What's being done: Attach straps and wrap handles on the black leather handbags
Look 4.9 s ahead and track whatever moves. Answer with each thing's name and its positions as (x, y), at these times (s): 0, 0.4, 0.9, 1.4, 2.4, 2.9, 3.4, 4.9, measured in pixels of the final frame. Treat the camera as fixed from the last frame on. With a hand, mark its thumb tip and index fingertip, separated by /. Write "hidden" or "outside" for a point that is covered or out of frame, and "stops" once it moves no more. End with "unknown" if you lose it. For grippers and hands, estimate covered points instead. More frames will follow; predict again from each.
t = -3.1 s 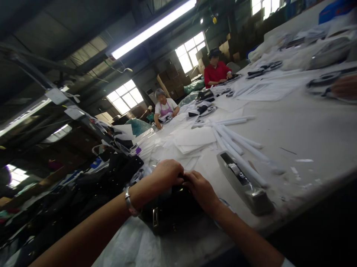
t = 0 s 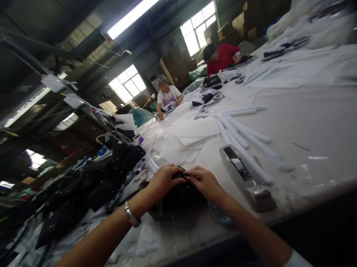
black leather handbag: (176, 199) (176, 201) (178, 200) (179, 199) (178, 200) (178, 200) (180, 200) (167, 195)
black leather strap: (180, 176) (180, 179) (186, 180) (189, 178) (184, 175) (183, 175) (185, 175) (141, 196)
left hand: (184, 180)/(185, 174) (185, 184)/(185, 177) (184, 184)/(183, 177) (183, 184)/(183, 177) (187, 180)/(181, 185) (187, 184)/(185, 183) (186, 184)/(187, 180) (148, 174)/(153, 174)
right hand: (188, 178)/(183, 174) (185, 178)/(185, 178) (201, 179)/(199, 181) (216, 179)/(214, 178) (191, 180)/(190, 180) (189, 183)/(190, 182) (191, 184)/(192, 183) (175, 181)/(170, 174)

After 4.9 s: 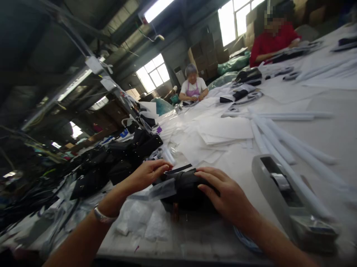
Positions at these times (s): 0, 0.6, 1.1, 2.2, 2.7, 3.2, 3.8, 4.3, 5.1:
black leather handbag: (187, 194) (177, 204) (177, 204) (177, 204) (177, 204) (177, 204) (177, 204) (178, 206) (162, 213)
black leather strap: (162, 188) (160, 192) (163, 184) (160, 170) (129, 174) outside outside (162, 199) (199, 191)
translucent wrapping sleeve: (153, 193) (154, 193) (156, 188) (161, 169) (157, 168) (23, 231) hidden (164, 218) (209, 190)
left hand: (170, 168)/(174, 168) (177, 176)/(180, 178) (155, 185)/(153, 190) (145, 206)/(146, 186) (65, 177)/(70, 167) outside (81, 148)/(63, 129) (156, 196)/(160, 191) (136, 180)/(139, 167)
right hand: (201, 183)/(195, 174) (171, 167)/(170, 164) (186, 165)/(186, 161) (177, 161)/(183, 161) (195, 181)/(191, 165) outside/(37, 192) outside/(2, 176) (127, 174)/(143, 167) (150, 195)/(161, 198)

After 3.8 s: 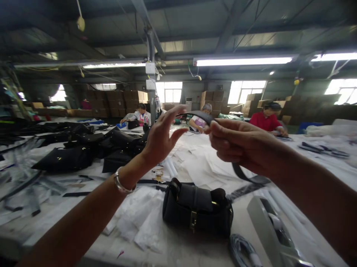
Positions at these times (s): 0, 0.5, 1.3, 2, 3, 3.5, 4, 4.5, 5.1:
black leather handbag: (197, 210) (199, 213) (193, 212) (193, 215) (203, 221) (200, 224) (199, 225) (201, 221) (201, 218)
black leather strap: (231, 157) (252, 188) (250, 197) (259, 195) (242, 189) (234, 180) (224, 175) stops
translucent wrapping sleeve: (245, 190) (252, 200) (262, 198) (266, 197) (234, 175) (229, 173) (235, 183) stops
left hand: (185, 132)/(184, 115) (175, 197)/(182, 193) (172, 174)/(172, 164) (186, 183)/(189, 175) (198, 188)/(201, 179) (199, 187)/(202, 181) (198, 185)/(199, 185) (199, 186)/(198, 184) (196, 184)/(194, 184)
right hand: (212, 123)/(205, 133) (224, 164)/(217, 164) (199, 190)/(197, 198) (193, 175)/(188, 169) (207, 177)/(203, 171) (204, 185)/(201, 178) (218, 174)/(212, 173) (212, 181)/(206, 175) (218, 179)/(212, 174)

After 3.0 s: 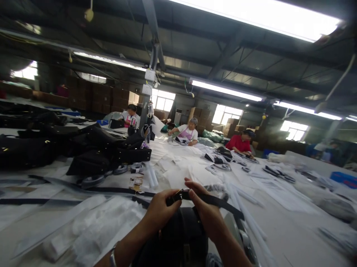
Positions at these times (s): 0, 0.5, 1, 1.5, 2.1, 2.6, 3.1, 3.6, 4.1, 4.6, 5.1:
black leather handbag: (183, 239) (179, 242) (178, 243) (180, 239) (179, 236) (174, 238) (170, 240) (180, 244) (174, 248) (174, 254) (172, 259)
black leather strap: (223, 204) (216, 195) (208, 189) (206, 193) (206, 192) (190, 173) (183, 191) (211, 214) (212, 216) (211, 223) (212, 212)
translucent wrapping sleeve: (218, 190) (212, 188) (216, 198) (216, 202) (216, 199) (186, 187) (183, 191) (209, 212) (207, 214) (207, 222) hidden
left hand: (181, 201)/(185, 192) (183, 200)/(186, 194) (182, 198)/(183, 198) (183, 199)/(181, 197) (180, 197)/(177, 197) (163, 182)/(164, 184) (152, 183)/(147, 197) (211, 217)/(211, 210) (212, 220)/(210, 215) (215, 234)/(215, 221) (213, 230)/(211, 224)
right hand: (193, 190)/(189, 184) (188, 198)/(185, 190) (202, 188)/(196, 186) (196, 194)/(190, 188) (202, 193)/(196, 187) (212, 179)/(206, 174) (215, 216)/(211, 209) (216, 222)/(212, 212) (217, 223)/(214, 226) (217, 223)/(217, 234) (219, 214)/(220, 228)

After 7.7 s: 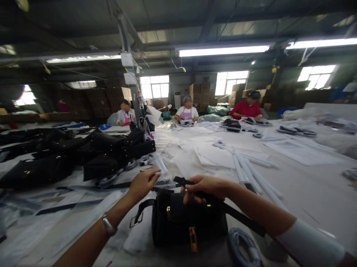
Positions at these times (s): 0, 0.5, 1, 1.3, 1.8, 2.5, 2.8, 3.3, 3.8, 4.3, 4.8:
black leather handbag: (190, 220) (190, 220) (190, 220) (190, 220) (183, 220) (175, 223) (177, 224) (181, 226) (184, 230) (184, 228) (180, 227)
black leather strap: (218, 202) (200, 183) (221, 186) (213, 179) (214, 188) (219, 193) (218, 196) (217, 200) (219, 204) (218, 206) (216, 201)
right hand: (185, 187)/(182, 191) (227, 197)/(226, 199) (241, 183)/(231, 183) (241, 182)/(232, 180) (222, 202)/(219, 190) (219, 203)/(218, 192) (223, 204)/(222, 195) (226, 203)/(223, 202) (230, 209)/(228, 209) (243, 220)/(237, 217) (226, 207)/(223, 202)

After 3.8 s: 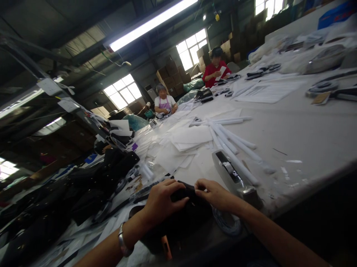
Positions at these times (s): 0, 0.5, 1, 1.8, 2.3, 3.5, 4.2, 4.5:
black leather handbag: (178, 222) (179, 221) (175, 221) (175, 222) (169, 219) (168, 226) (169, 225) (170, 222)
black leather strap: (184, 193) (189, 192) (181, 192) (181, 190) (185, 183) (185, 184) (182, 186) (180, 187)
left hand: (185, 198)/(185, 190) (182, 196)/(182, 187) (183, 196)/(183, 187) (184, 193)/(182, 185) (189, 187)/(182, 190) (186, 194)/(183, 189) stops
right hand: (197, 191)/(196, 193) (219, 190)/(214, 191) (192, 192)/(189, 188) (195, 190)/(188, 183) (195, 190)/(189, 186) (192, 192)/(193, 191) (190, 196)/(190, 194) (189, 195)/(188, 194)

